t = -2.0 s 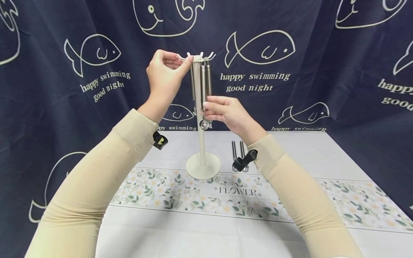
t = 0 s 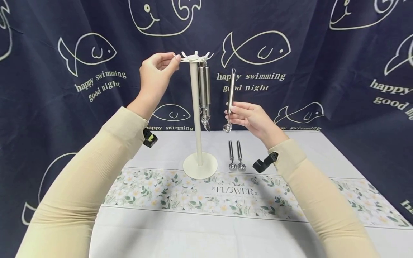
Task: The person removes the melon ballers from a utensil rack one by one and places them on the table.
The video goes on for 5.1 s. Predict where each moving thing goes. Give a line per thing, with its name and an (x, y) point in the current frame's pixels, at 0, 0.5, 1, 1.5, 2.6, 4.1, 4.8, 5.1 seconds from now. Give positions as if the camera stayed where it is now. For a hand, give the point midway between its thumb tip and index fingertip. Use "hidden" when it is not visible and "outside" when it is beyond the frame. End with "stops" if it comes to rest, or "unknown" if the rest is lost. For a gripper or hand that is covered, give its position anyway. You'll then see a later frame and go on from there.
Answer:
steel melon baller: (231, 100) (237, 114) (242, 126) (247, 134) (248, 151) (247, 155) stops
right hand: (234, 107) (241, 118) (246, 128) (251, 137) (253, 152) (252, 156) stops

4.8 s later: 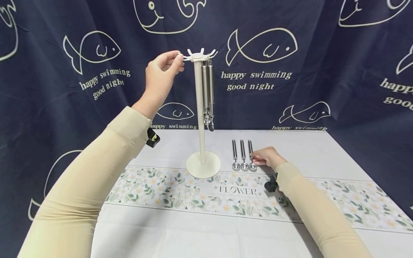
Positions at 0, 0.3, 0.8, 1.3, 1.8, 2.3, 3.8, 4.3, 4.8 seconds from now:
right hand: (256, 156) (256, 156) (258, 156) (256, 156) (257, 156) (257, 156) (257, 144) (244, 126) (225, 111)

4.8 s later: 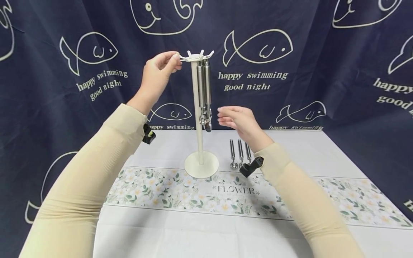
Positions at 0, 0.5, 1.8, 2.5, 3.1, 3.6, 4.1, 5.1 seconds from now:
steel melon baller: (201, 92) (201, 92) (199, 94) (202, 93) (205, 89) (210, 90) (218, 91) (239, 113)
right hand: (222, 111) (212, 106) (202, 103) (206, 100) (208, 99) (214, 96) (222, 97) (245, 114)

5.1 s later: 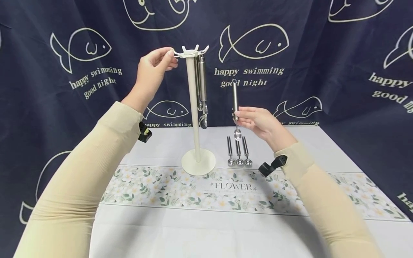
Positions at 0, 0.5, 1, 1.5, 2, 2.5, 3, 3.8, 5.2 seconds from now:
steel melon baller: (236, 110) (249, 120) (256, 130) (256, 139) (258, 145) (257, 149) (255, 149) stops
right hand: (241, 111) (250, 121) (260, 133) (264, 144) (263, 149) (261, 152) stops

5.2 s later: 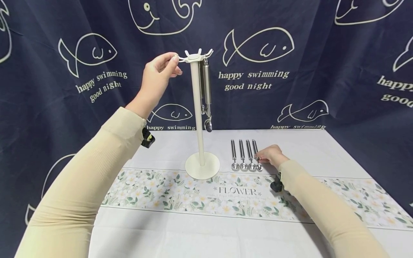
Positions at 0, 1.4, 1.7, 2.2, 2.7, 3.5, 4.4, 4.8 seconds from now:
right hand: (264, 156) (264, 147) (262, 139) (255, 126) (236, 109) (211, 102) stops

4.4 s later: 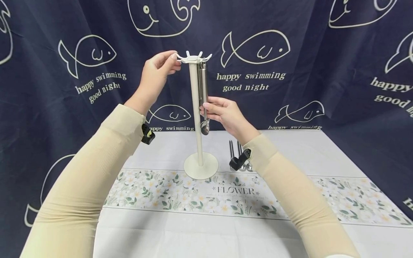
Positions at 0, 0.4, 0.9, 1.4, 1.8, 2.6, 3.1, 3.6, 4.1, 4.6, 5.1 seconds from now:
large steel melon baller: (204, 95) (205, 96) (205, 96) (206, 96) (206, 95) (208, 92) (215, 94) (219, 97) (223, 98) (228, 101) (234, 106)
left hand: (181, 53) (180, 53) (185, 54) (182, 57) (181, 57) (180, 54) (181, 55) (186, 54) (191, 57) (184, 57) (183, 56)
right hand: (208, 102) (208, 102) (208, 102) (209, 102) (209, 102) (211, 99) (218, 98) (222, 101) (225, 102) (230, 104) (237, 109)

